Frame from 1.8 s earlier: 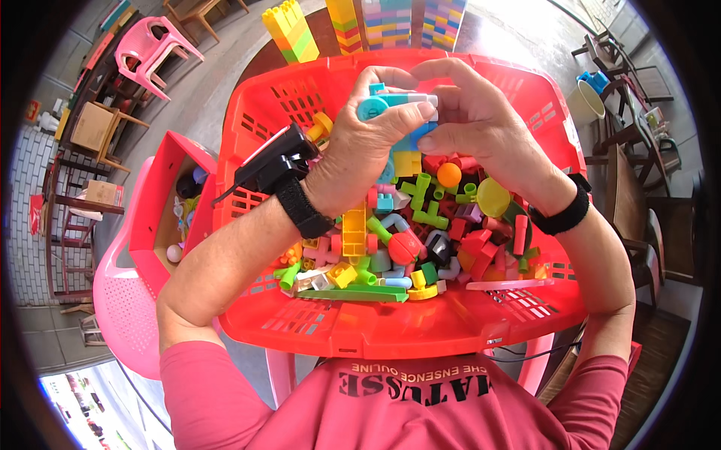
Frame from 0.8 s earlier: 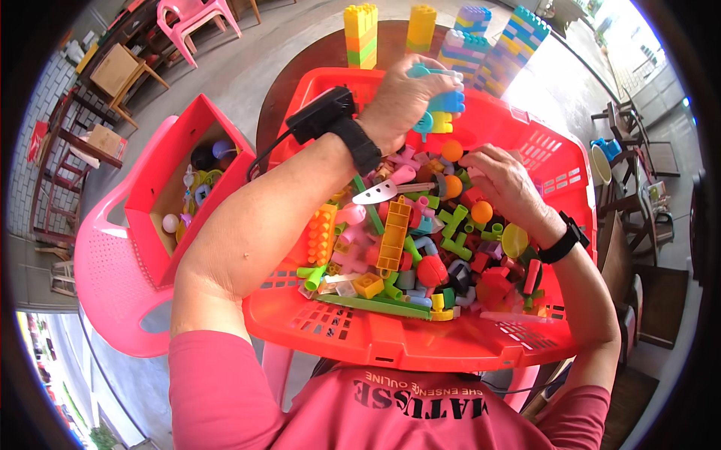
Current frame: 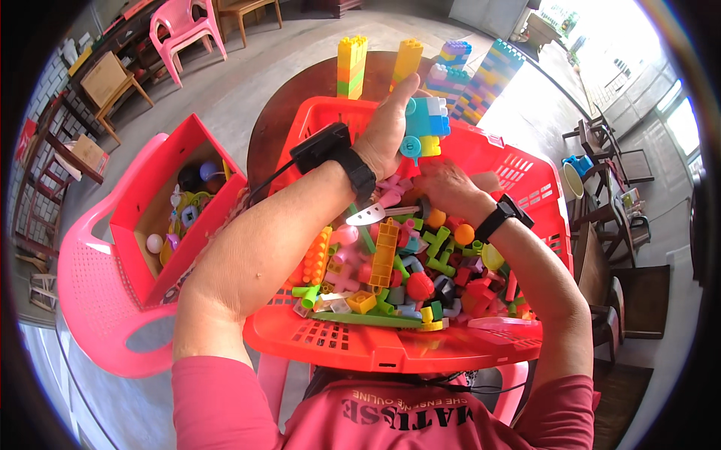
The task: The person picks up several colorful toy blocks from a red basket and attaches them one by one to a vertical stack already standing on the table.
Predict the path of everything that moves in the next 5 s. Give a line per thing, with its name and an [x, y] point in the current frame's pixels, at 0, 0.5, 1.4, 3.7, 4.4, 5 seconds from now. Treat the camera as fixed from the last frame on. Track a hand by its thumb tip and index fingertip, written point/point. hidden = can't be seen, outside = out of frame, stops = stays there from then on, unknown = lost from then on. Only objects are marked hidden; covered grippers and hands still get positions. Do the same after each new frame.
teal wheeled toy block car: [422, 124] [419, 130] [430, 151] [451, 194] [441, 160] [447, 167]
small white block: [437, 107] [435, 112] [454, 135] hidden [481, 180] [461, 194]
small yellow block: hidden hidden hidden hidden [501, 182] [484, 195]
small light blue piece: hidden [446, 194] [481, 198] hidden hidden hidden
left hand: [406, 72]/[432, 98] [411, 80]/[431, 105] [447, 132]/[440, 121] [467, 204]/[468, 176] [464, 161]/[450, 132] [471, 170]/[461, 141]
right hand: [426, 195]/[421, 191] [446, 199]/[443, 188] [464, 166]/[455, 181] [474, 183]/[470, 199] [478, 186]/[481, 189] [459, 200]/[467, 203]

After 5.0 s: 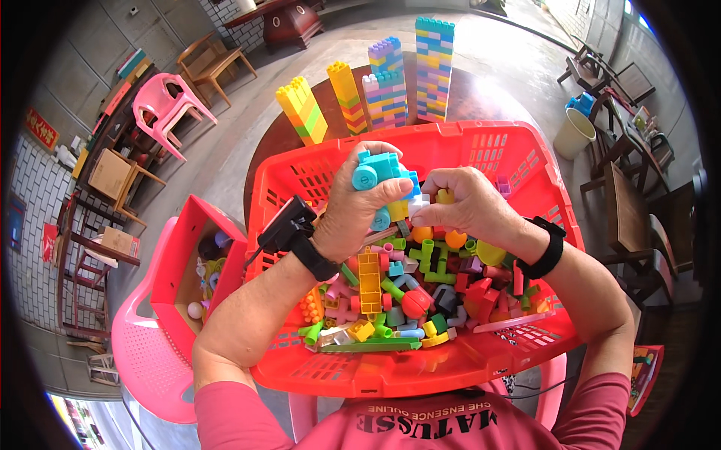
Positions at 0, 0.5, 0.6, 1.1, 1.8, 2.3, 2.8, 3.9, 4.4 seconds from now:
teal wheeled toy block car: [385, 188] [389, 190] [390, 191] [382, 185] [387, 190] [393, 193] [407, 203] [415, 216] [372, 157]
small white block: [418, 206] [418, 213] [418, 215] [413, 199] [413, 209] [417, 210] [430, 227] hidden [392, 177]
small yellow block: [444, 197] [442, 202] [441, 203] [442, 195] [443, 180] [444, 171] [434, 183] [438, 206] [385, 136]
left hand: [409, 182]/[395, 153] [415, 192]/[403, 156] [416, 193]/[403, 157] [398, 170]/[385, 146] [402, 173]/[387, 161] [409, 175]/[399, 167] [435, 204]/[414, 178] [443, 241]/[423, 161] [394, 155]/[381, 118]
right hand: [412, 215]/[431, 211] [413, 224]/[435, 214] [413, 228]/[437, 218] [410, 202]/[418, 211] [410, 210]/[426, 213] [448, 174]/[430, 163] [443, 194]/[427, 176] [438, 225]/[434, 200] [457, 161]/[452, 133]

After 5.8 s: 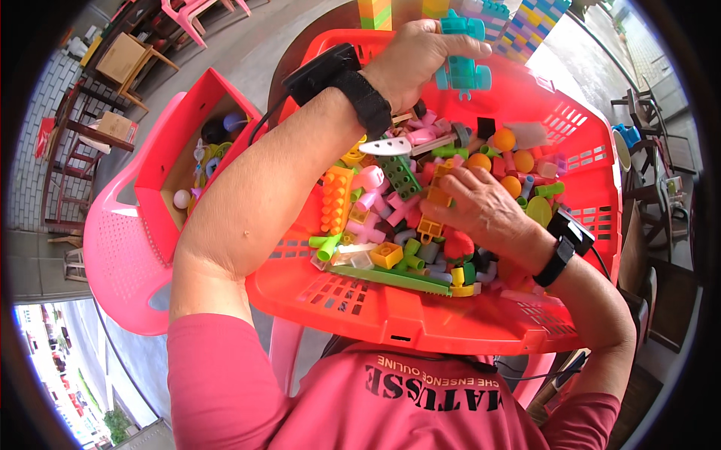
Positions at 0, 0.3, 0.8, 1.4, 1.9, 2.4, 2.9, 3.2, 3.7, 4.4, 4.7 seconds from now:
teal wheeled toy block car: [463, 56] [468, 60] [485, 68] [490, 68] [482, 72] [462, 71] [478, 79] [488, 95] [486, 81] [487, 101] [490, 106]
small white block: hidden hidden hidden hidden hidden hidden [503, 99] [506, 128] [513, 108] [516, 133] [518, 141]
small yellow block: hidden hidden hidden hidden hidden hidden [492, 56] [512, 80] [504, 58] [505, 80] [510, 90]
small yellow block: hidden hidden hidden hidden hidden [536, 140] [569, 121] [562, 107] [540, 113] [542, 116] [535, 118]
long yellow-orange block: [436, 202] [470, 162] [484, 152] stops
left hand: [485, 50]/[481, 42] [493, 61]/[480, 42] [508, 81]/[489, 42] [513, 76]/[496, 46] [505, 79]/[480, 46] [484, 66]/[471, 52] [478, 59]/[487, 61] [489, 82]/[497, 61] [486, 71]/[486, 50] [505, 125]/[506, 87] [512, 133]/[509, 89]
right hand: [454, 217]/[427, 206] [488, 173]/[467, 154] [445, 231]/[418, 214] [388, 228]/[378, 219] [460, 207]/[458, 195] [530, 160]/[540, 132] [583, 102]/[559, 99] [578, 101]/[558, 89] [550, 114]/[538, 102] [543, 124]/[546, 107] [538, 131]/[539, 107]

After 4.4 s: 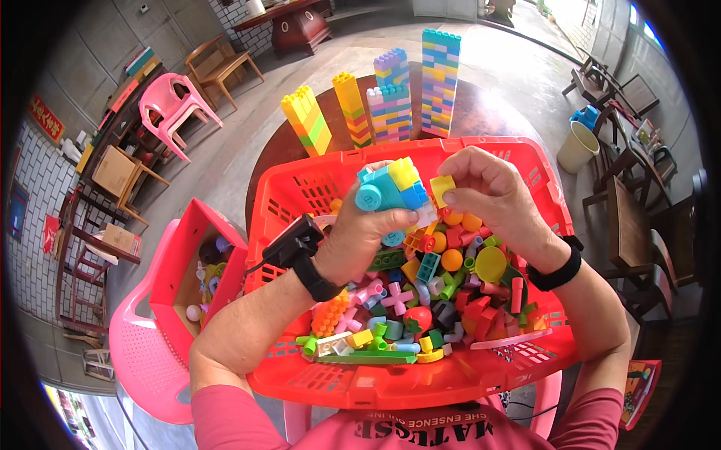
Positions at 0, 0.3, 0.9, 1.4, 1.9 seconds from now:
small yellow block: [443, 189] [439, 193] [433, 207] stops
left hand: [411, 213]/[408, 176] [419, 218]/[412, 176] [412, 209]/[399, 170] [409, 199]/[409, 182] [411, 192]/[414, 170]
right hand: [445, 196]/[445, 179] [445, 203]/[440, 181] [437, 215]/[441, 197] [433, 216]/[439, 197] [433, 215]/[430, 193]

